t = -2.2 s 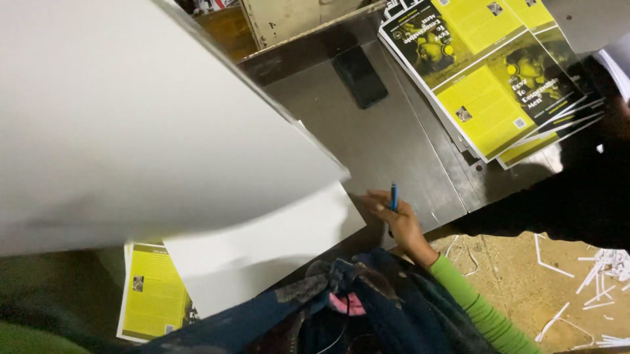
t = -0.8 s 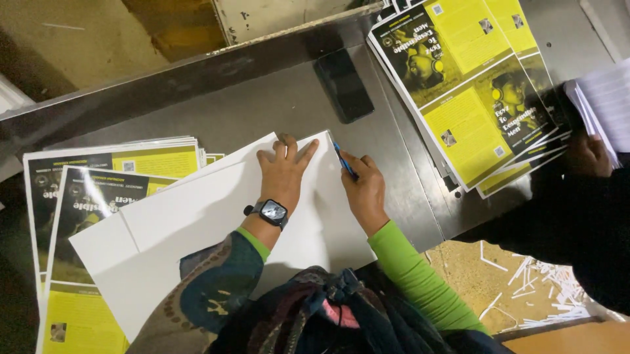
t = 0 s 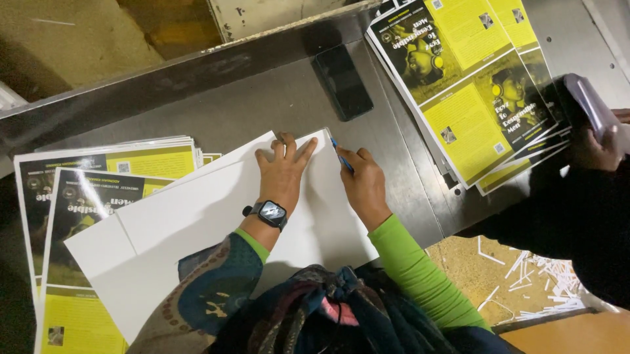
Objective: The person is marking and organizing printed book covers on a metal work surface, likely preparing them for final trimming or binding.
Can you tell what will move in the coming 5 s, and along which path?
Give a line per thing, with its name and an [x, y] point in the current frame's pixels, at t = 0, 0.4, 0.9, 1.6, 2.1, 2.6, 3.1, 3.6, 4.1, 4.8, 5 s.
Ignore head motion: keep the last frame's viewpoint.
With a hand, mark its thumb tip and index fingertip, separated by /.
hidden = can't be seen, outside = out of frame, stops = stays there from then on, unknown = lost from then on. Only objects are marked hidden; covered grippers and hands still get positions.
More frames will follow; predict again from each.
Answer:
blue utility knife: [343, 158] [350, 178] [377, 232] [365, 208] [364, 205] [365, 206] [365, 206] [364, 205] [367, 215] [381, 232] [373, 224]
left hand: [290, 176]/[314, 142] [291, 175]/[314, 141] [290, 172]/[315, 142] [291, 170]/[315, 141] [289, 172]/[315, 141] [290, 171]/[315, 142] [291, 171]/[315, 142] [291, 171]/[316, 142] [291, 171]/[315, 142] [290, 171]/[315, 142] [308, 180]/[325, 158]
right hand: [345, 168]/[338, 153] [357, 191]/[349, 176] [381, 247]/[373, 229] [366, 219]/[361, 202] [367, 213]/[362, 197] [367, 215]/[361, 197] [366, 215]/[361, 198] [366, 215]/[360, 197] [370, 225]/[364, 208] [381, 242]/[377, 223] [376, 236]/[371, 218]

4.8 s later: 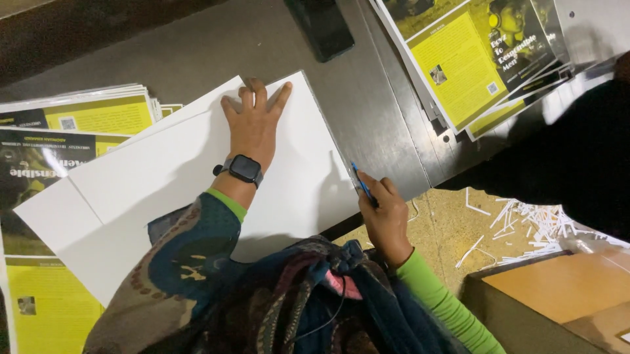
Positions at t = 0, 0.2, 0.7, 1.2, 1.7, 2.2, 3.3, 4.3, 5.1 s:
blue utility knife: [362, 184] [354, 177] [358, 180] [354, 179] [354, 180] [357, 187] [370, 214] [383, 239] [374, 196]
laminated book cover sheet, yellow with white back: [217, 195] [219, 195] [214, 197] [214, 197] [214, 197] [214, 197] [214, 197] [214, 197] [220, 213]
left hand: [262, 123]/[287, 88] [282, 132]/[299, 105] [332, 177]/[335, 141] [326, 177]/[328, 143] [326, 177]/[329, 144] [325, 177]/[331, 145] [336, 184]/[335, 147] [330, 180]/[331, 143] [283, 120]/[270, 101]
right hand: [362, 195]/[358, 175] [357, 189]/[351, 171] [359, 191]/[354, 171] [355, 187]/[349, 169] [355, 189]/[349, 171] [359, 197]/[353, 180] [374, 227]/[368, 213] [388, 254]/[385, 238] [359, 206]/[367, 201]

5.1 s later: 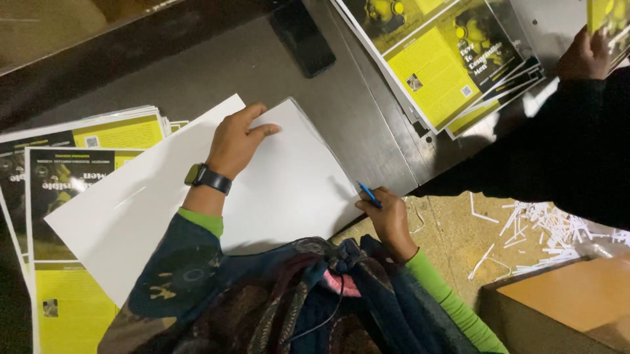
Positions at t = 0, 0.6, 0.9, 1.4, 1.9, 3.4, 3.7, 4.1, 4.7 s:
blue utility knife: [368, 194] [337, 121] [322, 96] [338, 132] [371, 207] [330, 173] [333, 177] [341, 188] [358, 204]
laminated book cover sheet, yellow with white back: [226, 211] [229, 200] [238, 203] [227, 198] [220, 203] [214, 214] stops
left hand: [279, 125]/[268, 110] [278, 116]/[268, 100] [283, 120]/[273, 103] [269, 116]/[258, 99] [261, 118]/[255, 109] [290, 152]/[280, 121] stops
right hand: [355, 203]/[363, 199] [314, 137]/[320, 127] [301, 108]/[309, 105] [318, 147]/[325, 141] [361, 222]/[365, 219] [333, 181]/[326, 166] [338, 188]/[331, 172] [347, 200]/[339, 186] [361, 213]/[357, 197]

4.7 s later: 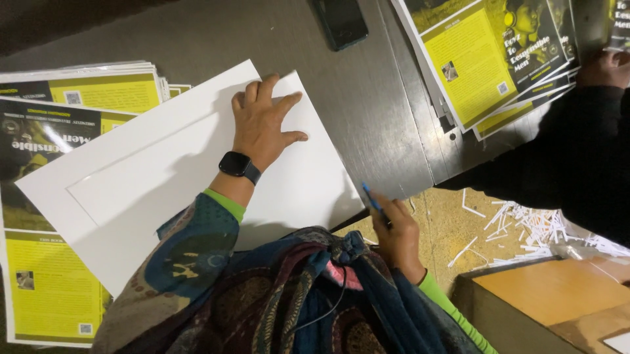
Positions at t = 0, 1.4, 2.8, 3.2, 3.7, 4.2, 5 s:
blue utility knife: [373, 202] [446, 226] [434, 243] [434, 202] [309, 86] [275, 35] [279, 38]
laminated book cover sheet, yellow with white back: [217, 198] [238, 200] [236, 158] [251, 173] [242, 162] [228, 147] [228, 147]
left hand: [303, 134]/[298, 99] [282, 99]/[306, 96] [344, 176]/[349, 188] [343, 177]/[372, 172] [265, 114]/[253, 44] [248, 90]/[254, 24] [248, 82]/[253, 21]
right hand: [374, 211]/[373, 194] [421, 220]/[425, 207] [425, 233]/[421, 227] [423, 215]/[421, 203] [312, 107]/[312, 81] [280, 53]/[273, 29] [282, 53]/[272, 32]

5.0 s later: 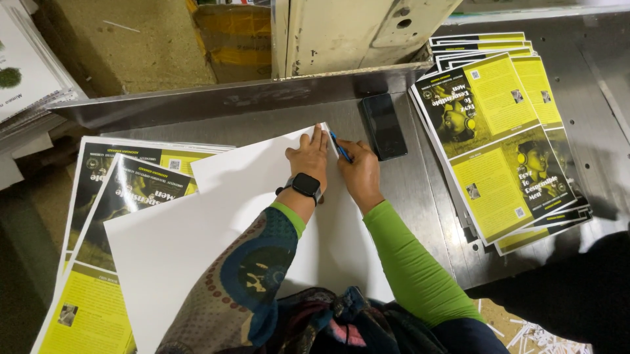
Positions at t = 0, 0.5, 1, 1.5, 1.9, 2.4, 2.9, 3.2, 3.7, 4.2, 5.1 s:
blue utility knife: [341, 148] [344, 158] [351, 174] [359, 195] [365, 212] [374, 231] [384, 254] [389, 263] [397, 282] [406, 305] [415, 335]
left hand: [309, 176]/[324, 135] [309, 177]/[324, 136] [312, 185]/[324, 136] [329, 187]/[323, 137] [340, 196]/[324, 138] [343, 198]/[324, 134] [350, 199]/[328, 140] [345, 200]/[340, 174] [370, 242]/[344, 172] stops
right hand: [340, 159]/[336, 144] [345, 167]/[340, 152] [352, 185]/[345, 170] [362, 206]/[355, 191] [369, 224]/[362, 209] [377, 241]/[371, 220] [388, 263]/[381, 241] [392, 273]/[385, 251] [399, 292]/[395, 270] [409, 314]/[403, 295] [418, 349]/[417, 329]

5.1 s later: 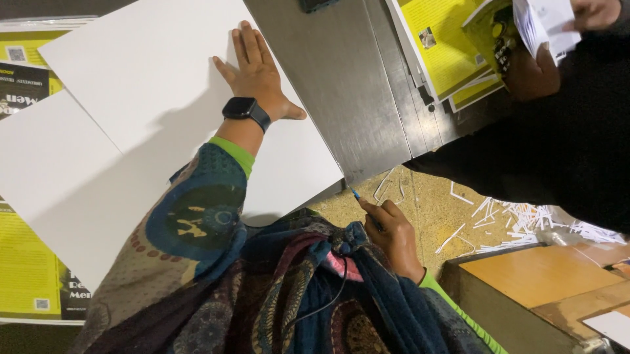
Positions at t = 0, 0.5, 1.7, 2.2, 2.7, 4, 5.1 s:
blue utility knife: [363, 206] [398, 211] [406, 254] [385, 219] [442, 192] [360, 84] [377, 111]
laminated book cover sheet, yellow with white back: [193, 112] [200, 120] [222, 221] [150, 237] [11, 134] [136, 280] [138, 246]
left hand: [305, 118]/[257, 32] [314, 184]/[305, 116] [163, 258]/[179, 196] unknown
right hand: [367, 218]/[364, 200] [401, 227]/[405, 215] [354, 262]/[355, 244] [372, 213]/[365, 211] [441, 198]/[443, 200] [267, 135]/[278, 112] [307, 156]/[298, 134]

